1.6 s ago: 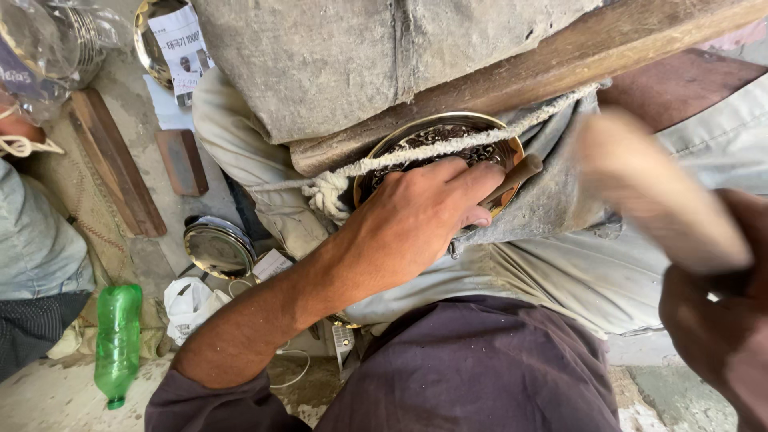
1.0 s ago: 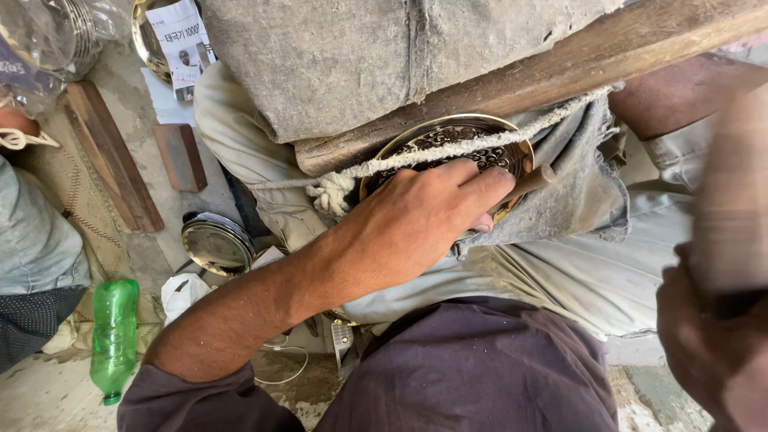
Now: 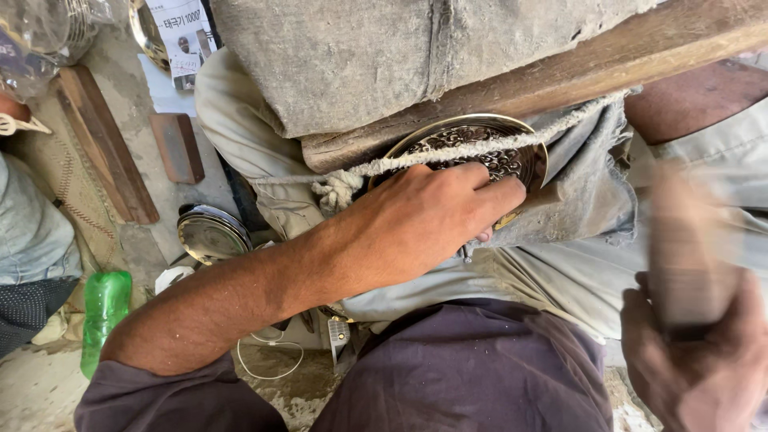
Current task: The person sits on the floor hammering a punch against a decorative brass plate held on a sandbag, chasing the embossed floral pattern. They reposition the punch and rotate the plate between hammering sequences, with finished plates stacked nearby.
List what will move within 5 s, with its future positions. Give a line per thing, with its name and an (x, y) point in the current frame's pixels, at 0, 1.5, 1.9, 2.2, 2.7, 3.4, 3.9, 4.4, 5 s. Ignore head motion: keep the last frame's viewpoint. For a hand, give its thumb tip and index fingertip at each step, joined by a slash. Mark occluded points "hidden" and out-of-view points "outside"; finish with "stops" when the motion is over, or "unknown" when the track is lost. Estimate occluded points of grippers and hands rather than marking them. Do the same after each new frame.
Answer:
wooden mallet stick: (691, 258) (520, 50) (694, 69) outside (737, 138) outside outside outside (693, 206)
metal punch: (530, 202) (346, 174) (393, 205) (528, 165) (568, 163) (574, 166) (574, 179) (578, 177) (579, 193)
embossed floral brass plate: (458, 179) (453, 172) (506, 178) stops
left hand: (488, 220)/(502, 202) (356, 199)/(337, 166) (425, 222)/(405, 198) (558, 203)/(539, 165) (577, 207)/(569, 145) (574, 215)/(570, 165) (569, 223)/(569, 173) (566, 225)/(572, 178) (562, 230)/(574, 187)
right hand: (636, 303)/(686, 272) (544, 120)/(588, 73) (657, 154)/(738, 103) (747, 234)/outside (748, 238)/outside (732, 255)/outside (722, 266)/outside (708, 277)/(767, 228) (698, 295)/(755, 248)

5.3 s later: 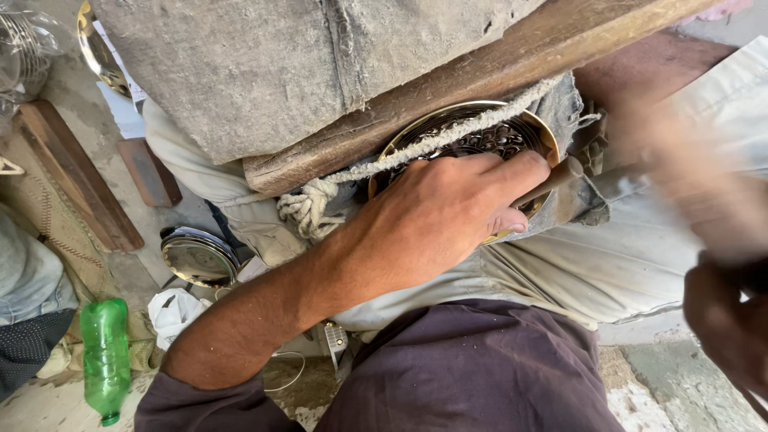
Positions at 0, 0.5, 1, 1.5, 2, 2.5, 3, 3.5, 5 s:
wooden mallet stick: (694, 182) (741, 204) (731, 236) (729, 256) (725, 262) (699, 259) (642, 254) (611, 254) (760, 75)
metal punch: (548, 182) (552, 189) (554, 198) (552, 198) (545, 208) (549, 203) (543, 208) (542, 217) (502, 135)
left hand: (524, 223)/(533, 186) (526, 227)/(535, 187) (519, 227)/(536, 199) (511, 213)/(523, 200) (513, 213)/(520, 206) (515, 215)/(513, 210) (513, 214)/(496, 214) (501, 216)/(511, 209) (526, 170)/(502, 127)
right hand: (677, 278)/(729, 226) (672, 283)/(723, 230) (668, 289)/(717, 235) (666, 309)/(721, 259) (665, 310)/(719, 259) (648, 306)/(695, 273) (627, 293)/(675, 258) (613, 291)/(656, 262) (763, 173)/outside

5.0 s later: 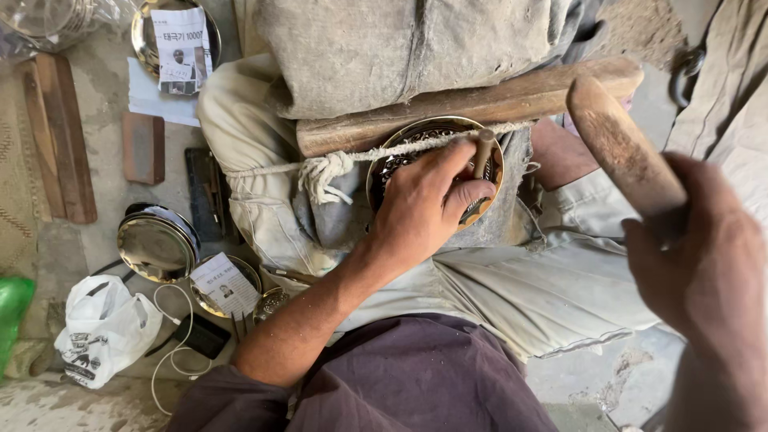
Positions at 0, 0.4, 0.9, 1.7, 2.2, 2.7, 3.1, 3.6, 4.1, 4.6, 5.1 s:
wooden mallet stick: (632, 158) (605, 140) (588, 167) (621, 154) (586, 185) (579, 197) (586, 201) (602, 197) (628, 203) (628, 230) (570, 233)
metal punch: (481, 160) (488, 162) (485, 171) (486, 172) (484, 181) (487, 191) (490, 189) (493, 190) (495, 199) stops
left hand: (495, 188)/(482, 154) (494, 194)/(484, 163) (492, 202)/(481, 172) (488, 208)/(478, 174) (484, 215)/(478, 184) (479, 220)/(478, 192) (474, 216)/(481, 191) (472, 219)/(482, 192) (473, 229)/(485, 199) (470, 228)/(479, 202) (464, 226)/(476, 204)
right hand: (637, 221)/(669, 169) (672, 182)/(667, 137) (646, 206)/(647, 166) (626, 226)/(627, 190) (619, 234)/(622, 200) (610, 246)/(613, 213) (605, 250)/(608, 221) (601, 258)/(603, 229) (592, 265)/(594, 238) (591, 271)/(593, 244) (585, 273)/(587, 249)

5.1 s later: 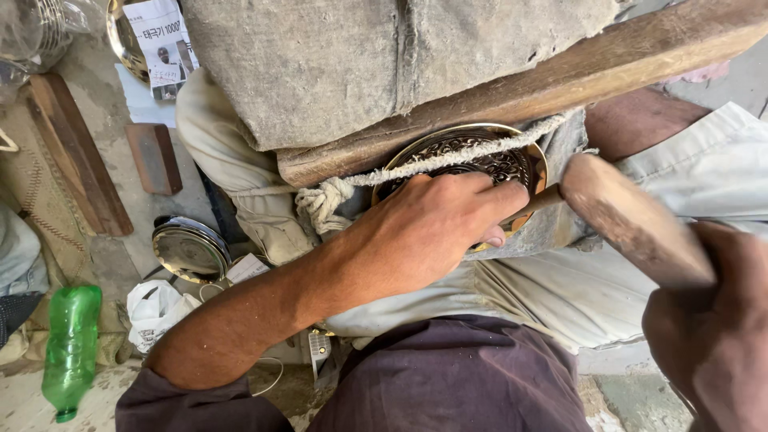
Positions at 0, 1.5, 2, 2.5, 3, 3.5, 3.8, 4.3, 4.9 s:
wooden mallet stick: (638, 224) (622, 237) (712, 259) (581, 160) (554, 34) (706, 229) (757, 172) (747, 70) outside
metal punch: (535, 203) (533, 214) (531, 222) (333, 180) (334, 175) (449, 180) (509, 165) (519, 164) (518, 164)
left hand: (499, 234)/(512, 206) (493, 240)/(497, 218) (489, 231)/(493, 223) (351, 198)/(328, 181) (352, 194)/(332, 169) (477, 220)/(454, 191) (529, 199)/(513, 152) (533, 200)/(519, 154) (530, 208)/(518, 161)
right hand: (658, 275)/(662, 248) (629, 288)/(677, 266) (605, 297)/(641, 268) (548, 225)/(591, 194) (547, 134)/(601, 82) (633, 260)/(673, 230) (674, 244)/(735, 217) outside outside

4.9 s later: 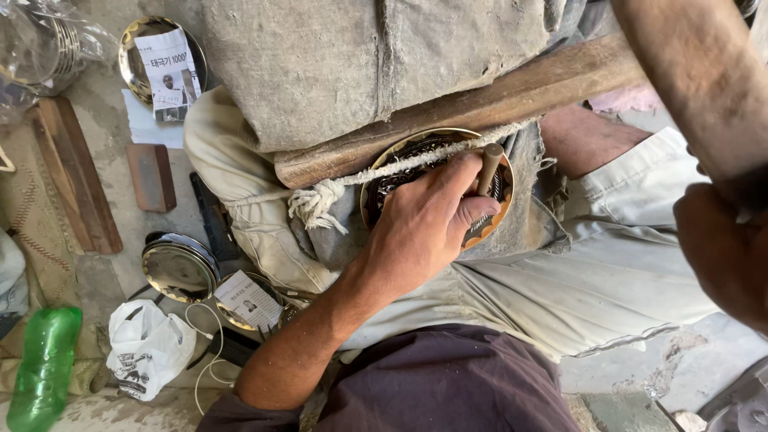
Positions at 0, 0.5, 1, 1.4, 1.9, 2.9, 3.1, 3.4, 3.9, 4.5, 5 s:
wooden mallet stick: (698, 84) (610, 157) (628, 154) (615, 173) (639, 167) (603, 204) (612, 207) (696, 185) (628, 218) (673, 230) (617, 242)
metal punch: (487, 172) (490, 181) (496, 183) (499, 186) (499, 189) (505, 202) (508, 200) (511, 202) (511, 206) (514, 207) (512, 214)
left hand: (500, 210)/(487, 169) (499, 216)/(482, 183) (498, 221)/(487, 187) (497, 224)/(494, 185) (496, 228)/(493, 190) (492, 230)/(501, 192) (486, 229)/(504, 191) (489, 232)/(502, 193) (487, 234)/(497, 206) (480, 225)/(497, 202) (479, 232)/(496, 209)
right hand: (701, 186)/(700, 133) (694, 198)/(692, 148) (688, 204)/(687, 156) (687, 210)/(687, 165) (682, 233)/(675, 190) (666, 243)/(676, 201) (666, 247)/(678, 208) (644, 255)/(674, 230) (630, 267)/(631, 253) (609, 285)/(653, 247) (601, 294)/(640, 266)

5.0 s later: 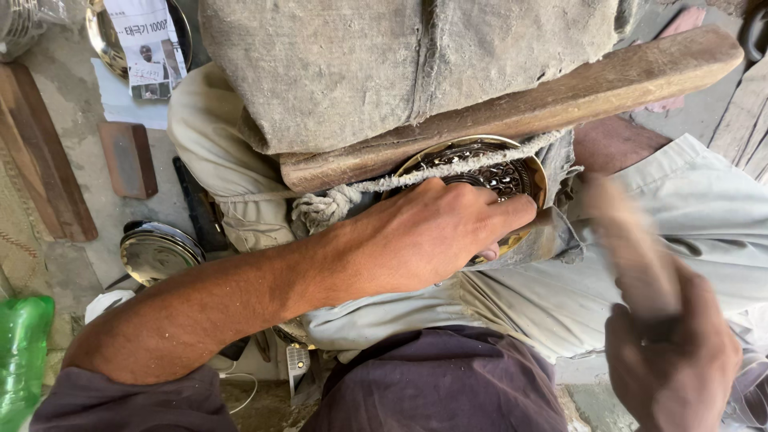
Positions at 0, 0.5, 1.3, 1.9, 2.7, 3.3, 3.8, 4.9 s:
wooden mallet stick: (634, 252) (603, 260) (594, 279) (541, 40) (705, 123) (663, 119) (716, 94) (630, 170)
metal punch: (532, 222) (536, 230) (540, 250) (354, 175) (510, 173) (507, 178) (506, 179) (508, 189)
embossed floral brass plate: (464, 200) (464, 200) (464, 200) (446, 197) stops
left hand: (495, 240)/(514, 215) (502, 230)/(517, 220) (501, 237)/(532, 229) (357, 186)/(348, 149) (520, 212)/(508, 165) (516, 218)/(504, 174) (512, 222)/(502, 177) (507, 231)/(501, 188)
right hand: (613, 305)/(656, 278) (609, 314)/(652, 271) (573, 308)/(611, 287) (526, 137)/(567, 98) (677, 211)/(728, 158) (745, 181)/(735, 126) (730, 198)/(725, 147) (708, 220)/(712, 171)

